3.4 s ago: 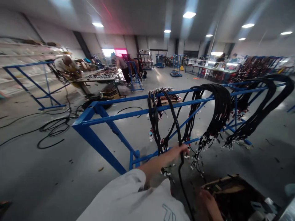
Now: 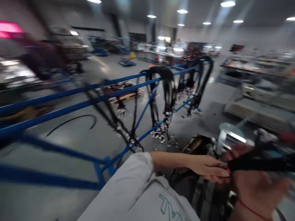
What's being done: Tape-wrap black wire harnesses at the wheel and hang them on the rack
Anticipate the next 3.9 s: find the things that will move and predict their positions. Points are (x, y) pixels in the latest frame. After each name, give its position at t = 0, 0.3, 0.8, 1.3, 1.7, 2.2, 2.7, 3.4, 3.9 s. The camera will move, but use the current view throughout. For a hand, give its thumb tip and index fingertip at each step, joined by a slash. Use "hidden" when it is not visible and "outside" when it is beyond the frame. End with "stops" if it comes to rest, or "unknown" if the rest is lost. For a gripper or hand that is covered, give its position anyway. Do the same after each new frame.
black wire harness: (233, 165) (262, 210) (267, 218) outside outside outside outside outside outside
left hand: (235, 184)/(223, 186) (253, 211)/(229, 216) (237, 199)/(225, 206) (233, 210)/(219, 213) (241, 195)/(220, 207) outside outside outside outside
right hand: (273, 168)/(235, 152) outside/(286, 209) outside outside unknown

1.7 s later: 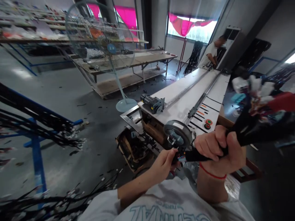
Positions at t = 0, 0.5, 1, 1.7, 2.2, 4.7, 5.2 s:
black wire harness: (191, 156) (198, 147) (207, 143) (189, 139) (194, 144) (188, 140) (170, 132)
left hand: (175, 149)/(178, 162) (188, 151)/(185, 162) (204, 146)/(199, 158) (187, 145)/(184, 144) (189, 154)/(186, 158) (184, 151)/(182, 151) (172, 135)/(171, 141)
right hand: (233, 128)/(224, 146) (221, 119)/(216, 133) (223, 119)/(220, 119) (198, 121)/(199, 131) (208, 124)/(209, 132) (200, 125)/(199, 132) unknown

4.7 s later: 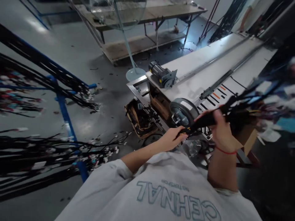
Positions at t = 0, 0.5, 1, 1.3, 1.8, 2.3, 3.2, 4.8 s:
black wire harness: (196, 126) (176, 112) (189, 133) (186, 166) (184, 175) (182, 174) (179, 188) (194, 140)
left hand: (188, 135)/(186, 135) (177, 115)/(176, 121) (186, 144)/(183, 143) (183, 168)/(175, 178) (186, 170)/(173, 182) (188, 169)/(173, 179) (181, 177)/(166, 188) (186, 146)/(181, 152)

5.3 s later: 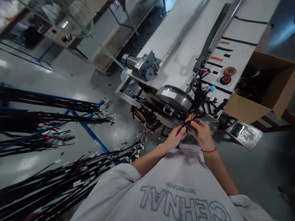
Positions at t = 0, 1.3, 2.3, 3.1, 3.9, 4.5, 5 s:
black wire harness: (190, 119) (199, 117) (200, 112) (202, 115) (201, 118) (197, 113) (197, 111)
left hand: (188, 127)/(186, 133) (202, 125)/(201, 130) (198, 117)/(200, 122) (200, 123)/(197, 118) (199, 112)/(195, 124) (193, 107)/(191, 123) (193, 115)/(191, 124)
right hand: (191, 121)/(190, 121) (203, 105)/(197, 107) (205, 101)/(198, 102) (210, 89)/(208, 99) (208, 92)/(207, 105) (198, 121)/(195, 118) (204, 120)/(196, 124)

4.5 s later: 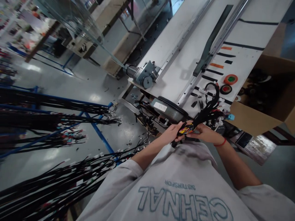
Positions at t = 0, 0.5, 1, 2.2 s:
black wire harness: (188, 127) (188, 125) (186, 125) (189, 139)
left hand: (183, 121)/(182, 137) (183, 129)/(183, 137) (182, 127)/(180, 137) (182, 146)/(178, 148)
right hand: (187, 136)/(186, 132) (193, 136)/(187, 137) (215, 130)/(201, 136) (198, 116)/(200, 125)

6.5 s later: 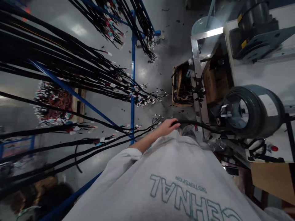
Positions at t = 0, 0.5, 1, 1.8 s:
black wire harness: (189, 122) (180, 120) (155, 113) (169, 116)
left hand: (181, 126)/(179, 128) (182, 130)/(189, 126) (148, 121)/(151, 124) (167, 126)/(166, 127)

